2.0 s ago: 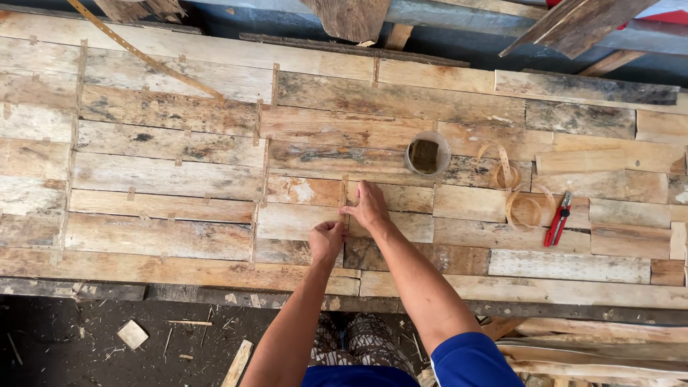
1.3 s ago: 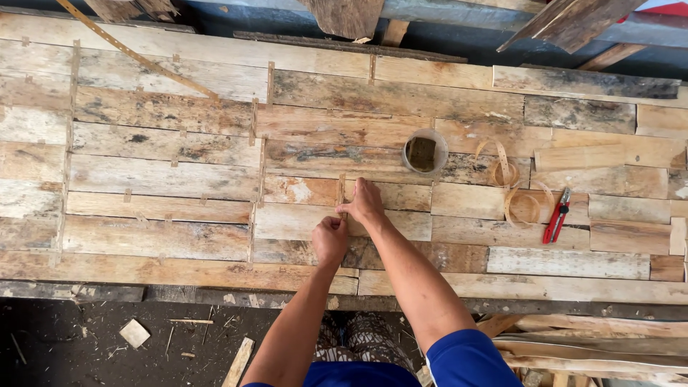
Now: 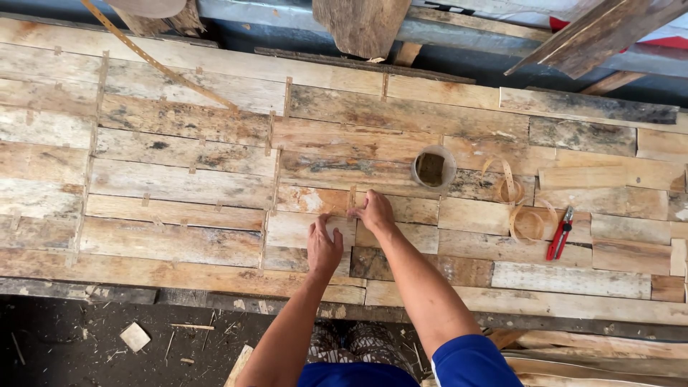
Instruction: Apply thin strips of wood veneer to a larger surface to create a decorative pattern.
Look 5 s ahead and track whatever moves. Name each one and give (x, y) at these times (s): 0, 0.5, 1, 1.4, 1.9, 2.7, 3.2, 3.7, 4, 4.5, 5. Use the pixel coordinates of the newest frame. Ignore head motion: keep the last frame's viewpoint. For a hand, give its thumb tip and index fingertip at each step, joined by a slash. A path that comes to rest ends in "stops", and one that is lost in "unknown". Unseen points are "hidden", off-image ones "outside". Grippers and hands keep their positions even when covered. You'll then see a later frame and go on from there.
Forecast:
short tan tape strip: (324, 218) (325, 216) (322, 219) (325, 222) (353, 228) (359, 219) (342, 191) (328, 176) stops
left hand: (335, 229)/(328, 215) (332, 228)/(326, 214) (332, 232)/(325, 219) (332, 225)/(327, 224) (350, 232)/(347, 231) (353, 221)/(353, 223) (339, 197)/(340, 200) (325, 177)/(328, 181) stops
right hand: (346, 212)/(367, 204) (349, 201)/(367, 205) (352, 195)/(366, 207) (357, 198)/(369, 211) (356, 228)/(359, 225) (364, 216)/(368, 213) (342, 181)/(345, 182) (327, 164)/(331, 163) (326, 163)/(331, 163) (327, 161)/(333, 161) (323, 161)/(336, 155)

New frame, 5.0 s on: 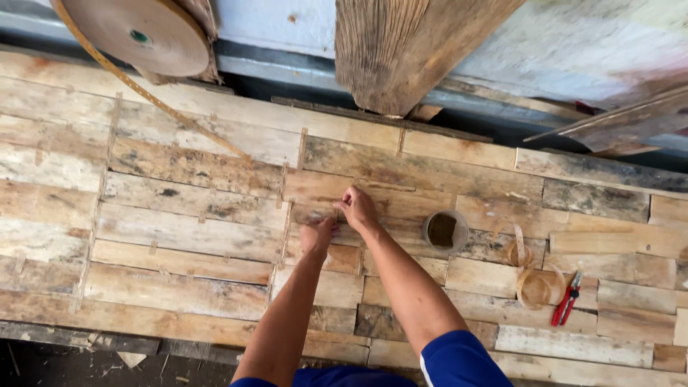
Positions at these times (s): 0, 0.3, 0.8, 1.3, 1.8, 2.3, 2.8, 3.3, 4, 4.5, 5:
short tan tape strip: (338, 214) (336, 214) (333, 215) (333, 214) (315, 220) (315, 221) (323, 226) (366, 250) (444, 253) (447, 227) (451, 221)
left hand: (332, 218)/(334, 223) (332, 214)/(333, 219) (334, 216)/(331, 221) (338, 215)/(332, 220) (322, 218)/(320, 221) (321, 219)/(319, 222) (326, 224)/(326, 227) (365, 255)/(361, 253) (398, 259)/(396, 259) (424, 251)/(415, 254) (436, 239)/(426, 237)
right hand: (333, 202)/(347, 197) (331, 206)/(346, 196) (328, 210)/(345, 198) (330, 210)/(346, 198) (329, 207)/(344, 199) (328, 217)/(345, 199) (338, 208)/(348, 205) (369, 254)/(369, 251) (443, 254)/(445, 252) (447, 228)/(450, 228) (449, 227)/(451, 225)

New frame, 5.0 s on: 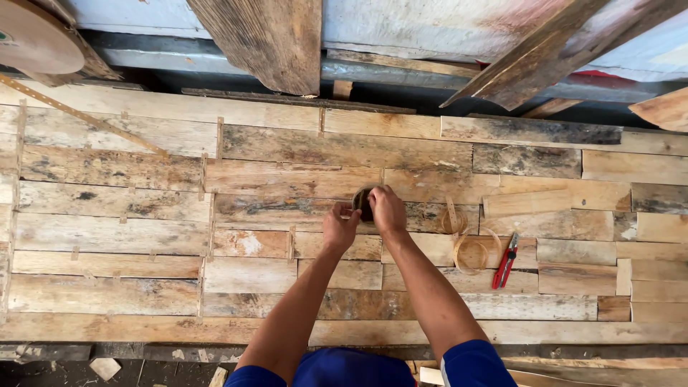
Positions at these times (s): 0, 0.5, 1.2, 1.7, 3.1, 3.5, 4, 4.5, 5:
clear plastic cup with sponge: (364, 203) (359, 182) (342, 160) stops
short tan tape strip: (372, 191) (385, 177) (379, 188) (350, 198) (344, 231) stops
left hand: (359, 210)/(351, 210) (343, 191)/(337, 192) (327, 208)/(327, 195) (319, 223)/(325, 200) (330, 244)/(328, 228) stops
right hand: (370, 198)/(372, 195) (383, 178)/(385, 177) (379, 189)/(381, 190) (349, 200)/(353, 199) (342, 235)/(346, 232) (342, 234)/(346, 232) (346, 231)/(355, 223) (342, 230)/(357, 226) (342, 238)/(356, 226)

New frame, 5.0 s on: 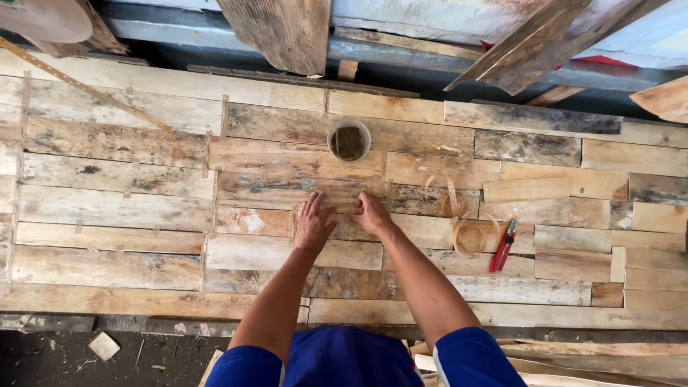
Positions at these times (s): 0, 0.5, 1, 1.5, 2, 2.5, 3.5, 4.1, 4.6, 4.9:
curled length of tan tape: (473, 236) (473, 236) (473, 236) (473, 236) (473, 236) (473, 236) (473, 236) (469, 235) (420, 217) (397, 214)
left hand: (336, 224)/(334, 207) (333, 223)/(331, 206) (332, 224)/(331, 207) (333, 223)/(331, 206) (333, 224)/(332, 207) (334, 226)/(333, 208) (358, 240)/(355, 237) (385, 244)/(383, 242) (388, 234)/(388, 233) (372, 237)/(373, 240)
right hand: (346, 218)/(360, 207) (343, 211)/(356, 205) (342, 208)/(357, 205) (342, 219)/(359, 207) (342, 210)/(358, 206) (344, 219)/(360, 205) (423, 224)/(426, 215) (449, 240)/(458, 233) (397, 243)/(394, 228) (385, 243)/(381, 232)

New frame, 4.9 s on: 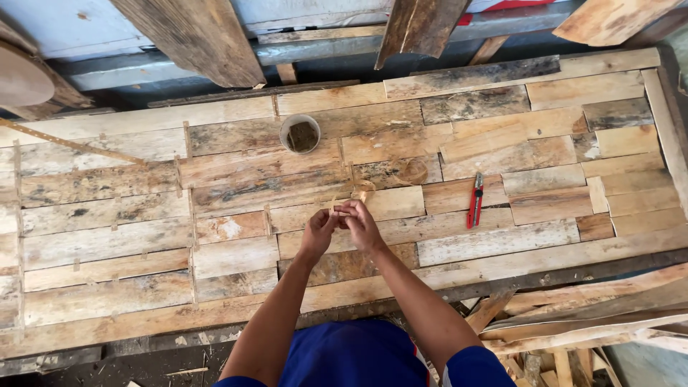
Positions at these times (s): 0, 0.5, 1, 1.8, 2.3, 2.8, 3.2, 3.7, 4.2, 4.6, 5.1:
curled length of tan tape: (362, 191) (351, 204) (334, 215) (382, 196) (382, 197) (381, 195) (386, 194) (376, 191) (380, 185) (380, 175) (378, 181)
left hand: (336, 213)/(339, 216) (306, 209)/(312, 214) (296, 214)/(300, 221) (321, 222)/(321, 221) (322, 222)/(320, 220) (324, 225)/(321, 223) (323, 218)/(323, 217) (329, 197)/(329, 195) (313, 176)/(329, 171) (310, 182)/(324, 175) (309, 184)/(323, 179)
right hand: (347, 215)/(341, 205) (369, 197)/(372, 189) (376, 194)/(377, 193) (327, 218)/(330, 216) (326, 222)/(325, 215) (324, 220)/(325, 217) (327, 219)/(329, 215) (350, 191)/(350, 197) (384, 174)/(378, 168) (391, 163)/(387, 158) (368, 154)/(376, 139)

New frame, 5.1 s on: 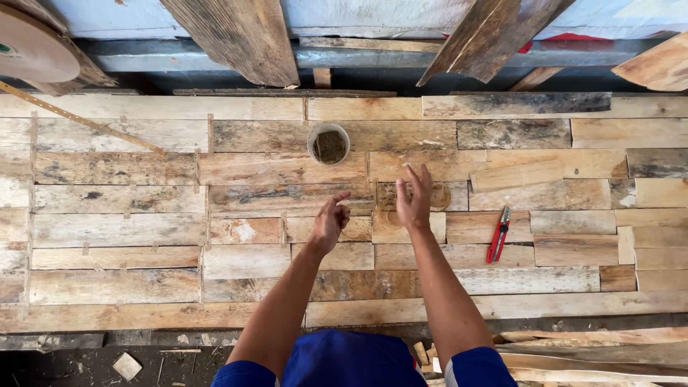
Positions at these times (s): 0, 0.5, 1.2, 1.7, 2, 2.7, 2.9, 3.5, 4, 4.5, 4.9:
clear plastic cup with sponge: (329, 145) (329, 145) (329, 145) (329, 145) (331, 143) (330, 143) (330, 144) (339, 162) (340, 163) (340, 161) (333, 157)
perforated tan tape strip: (346, 210) (346, 197) (333, 147) (329, 146) (336, 143) (334, 145) (334, 146) (340, 162) (334, 169) (329, 182) (325, 181)
left hand: (333, 198)/(348, 194) (345, 195)/(350, 189) (317, 161)/(323, 170) (316, 151)/(318, 159) (319, 146)/(322, 156) (317, 149)/(317, 159) (319, 151)/(317, 160) (330, 169)/(330, 177) (322, 173)/(326, 180) (310, 196)/(316, 202) (309, 196)/(315, 203)
right hand: (401, 178)/(410, 163) (347, 199)/(347, 198) (347, 136)/(351, 141) (344, 134)/(354, 125) (326, 146)/(348, 139) (321, 147)/(347, 140) (322, 147)/(346, 141) (332, 167)/(356, 158) (333, 165)/(358, 158) (341, 156)/(359, 160) (344, 161)/(350, 160)

